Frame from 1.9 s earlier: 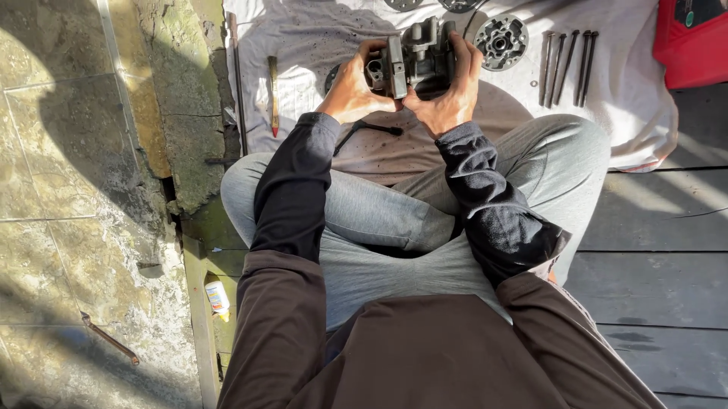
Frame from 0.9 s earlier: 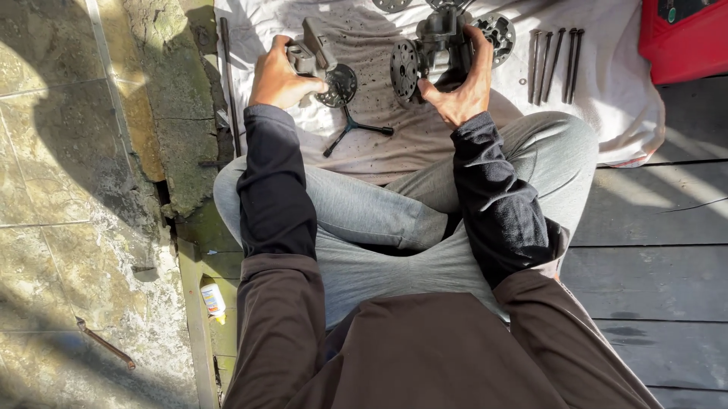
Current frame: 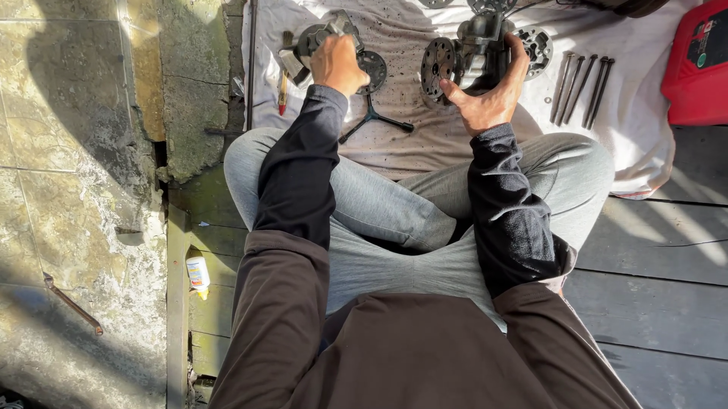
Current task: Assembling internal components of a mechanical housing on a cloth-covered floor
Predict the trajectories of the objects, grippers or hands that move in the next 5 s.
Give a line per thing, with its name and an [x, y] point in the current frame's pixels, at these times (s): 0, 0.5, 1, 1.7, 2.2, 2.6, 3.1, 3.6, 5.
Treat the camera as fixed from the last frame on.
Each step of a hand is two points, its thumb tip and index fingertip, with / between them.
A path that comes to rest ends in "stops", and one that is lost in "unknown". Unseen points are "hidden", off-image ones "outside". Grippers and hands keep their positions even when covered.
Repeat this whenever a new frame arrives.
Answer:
metal compressor housing: [475, 57] [477, 58] [479, 59] [481, 55] [473, 57] [479, 54] [480, 54] [481, 56] [456, 67]
thin perforated metal disc: [367, 72] [372, 70] [404, 55] [423, 67] [425, 71] [430, 70] [426, 59] [411, 50] [382, 65]
left hand: [360, 76]/[350, 57] [386, 80]/[348, 65] [388, 70]/[406, 53] [427, 103]/[419, 33] [433, 107]/[431, 36] [441, 104]/[430, 35] [447, 92]/[418, 28] [434, 72]/[432, 44] [407, 84]/[413, 80]
right hand: [443, 79]/[506, 34] [445, 77]/[508, 34] [446, 79]/[511, 34] [465, 70]/[509, 32] [448, 79]/[501, 32] [458, 79]/[506, 28] [457, 79]/[508, 26] [452, 77]/[517, 32] [450, 90]/[494, 43]

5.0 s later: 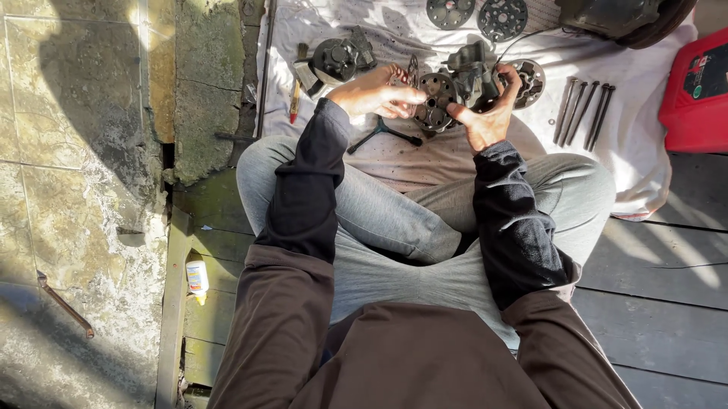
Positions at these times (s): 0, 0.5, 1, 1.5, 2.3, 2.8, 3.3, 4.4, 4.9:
metal compressor housing: [462, 86] [455, 86] [464, 85] [464, 82] [477, 79] [472, 76] [473, 88] [450, 87] [458, 72]
thin perforated metal disc: [411, 77] [414, 68] [417, 62] [415, 61] [438, 55] [432, 54] [447, 52] [425, 44] [427, 51]
left hand: [418, 99]/[421, 96] [402, 101]/[411, 33] [433, 97]/[405, 34] [434, 90]/[399, 37] [435, 76]/[418, 36] [420, 48]/[419, 31] [444, 67]/[434, 42] [417, 58]/[411, 54] [416, 49]/[415, 46]
right hand: [455, 107]/[498, 66] [451, 103]/[487, 61] [482, 94]/[499, 63] [478, 94]/[498, 58] [493, 86]/[506, 59] [494, 77]/[508, 59] [489, 84]/[511, 62] [460, 78]/[485, 55] [475, 66]/[491, 53]

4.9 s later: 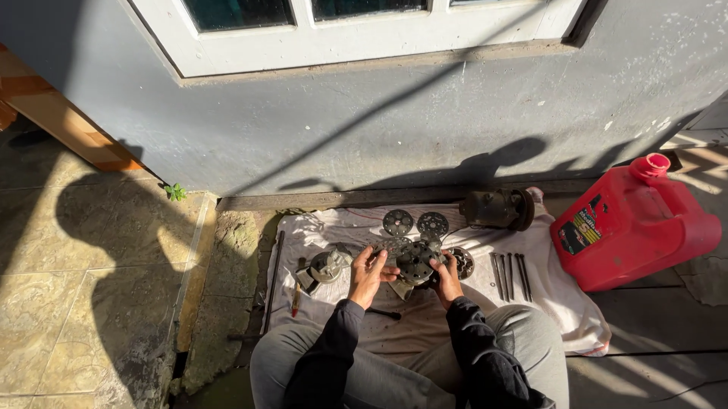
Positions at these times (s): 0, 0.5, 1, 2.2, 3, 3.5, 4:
thin perforated metal disc: [391, 253] [398, 260] [396, 259] [393, 250] [402, 255] [393, 252] [372, 254]
left hand: [384, 253]/[384, 252] [392, 265]/[392, 249] [388, 259]/[384, 244] [400, 261]/[390, 250] [388, 260]/[389, 254] [398, 266]/[391, 251] [398, 263]/[378, 250]

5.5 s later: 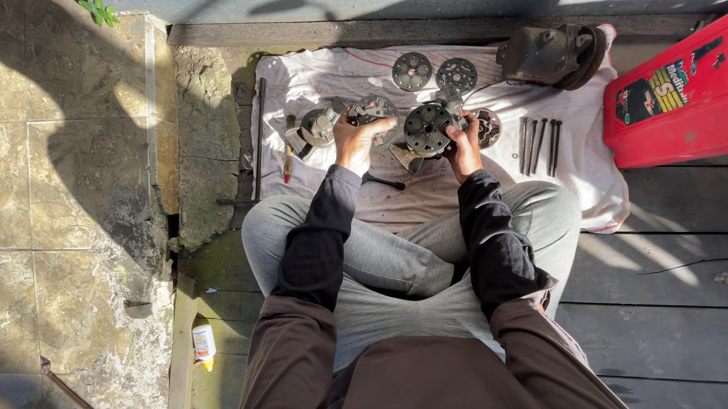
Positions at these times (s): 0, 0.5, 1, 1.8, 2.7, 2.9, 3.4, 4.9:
thin perforated metal disc: [371, 115] [375, 126] [393, 116] [398, 121] [415, 124] [416, 127] [418, 135] [408, 101]
left hand: [400, 123]/[370, 103] [380, 100]/[369, 103] [391, 117]/[380, 102] [403, 123]/[388, 100] [397, 120]/[399, 104] [400, 122]/[401, 105] [406, 128]/[402, 113] [391, 115]/[393, 111]

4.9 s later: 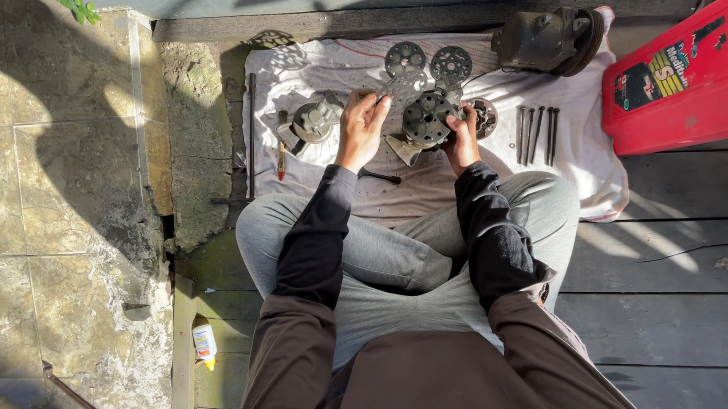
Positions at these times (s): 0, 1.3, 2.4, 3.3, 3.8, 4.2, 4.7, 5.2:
thin perforated metal disc: [403, 89] [418, 118] [413, 117] [412, 118] [409, 116] [420, 125] stops
left hand: [386, 104]/[388, 99] [396, 117]/[396, 95] [398, 121]/[393, 97] [402, 126]/[396, 100] [401, 114]/[396, 95] [412, 119]/[414, 98] [416, 115]/[413, 95] [420, 116]/[413, 99]

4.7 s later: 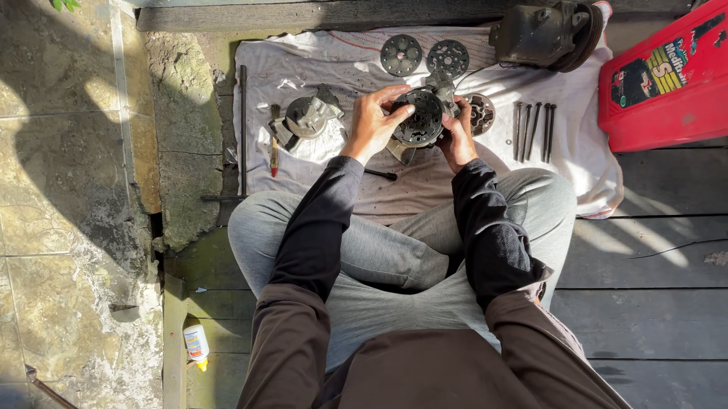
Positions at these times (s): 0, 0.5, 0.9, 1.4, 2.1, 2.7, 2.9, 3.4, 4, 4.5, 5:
metal compressor housing: [428, 119] [428, 119] [428, 121] [428, 121] [429, 116] [426, 116] [426, 116] [414, 108] [415, 112] [408, 118] [405, 123]
metal end cover with brackets: [306, 116] [306, 116] [306, 116] [306, 116] [306, 116] [306, 116] [306, 116] [303, 106] [317, 88] [370, 111] [375, 113]
thin perforated metal disc: [417, 116] [419, 117] [420, 120] [420, 119] [422, 115] [417, 116] [420, 113] [407, 103] [409, 107] [401, 115] [398, 119]
left hand: [413, 107]/[410, 86] [417, 108]/[410, 90] [419, 111]/[413, 97] [420, 108]/[414, 94] [420, 104]/[407, 102] [403, 99]/[395, 95] [321, 113]/[303, 58] [304, 104]/[296, 89] [286, 69]/[308, 49] [350, 100]/[357, 81] [364, 110]/[355, 89]
right hand: [443, 114]/[452, 96] [443, 111]/[451, 92] [447, 110]/[450, 92] [445, 109]/[451, 93] [442, 110]/[455, 92] [432, 116]/[457, 102] [441, 123]/[456, 107] [422, 106]/[446, 97] [433, 116]/[447, 103] [420, 117]/[443, 106] [421, 120]/[434, 113]

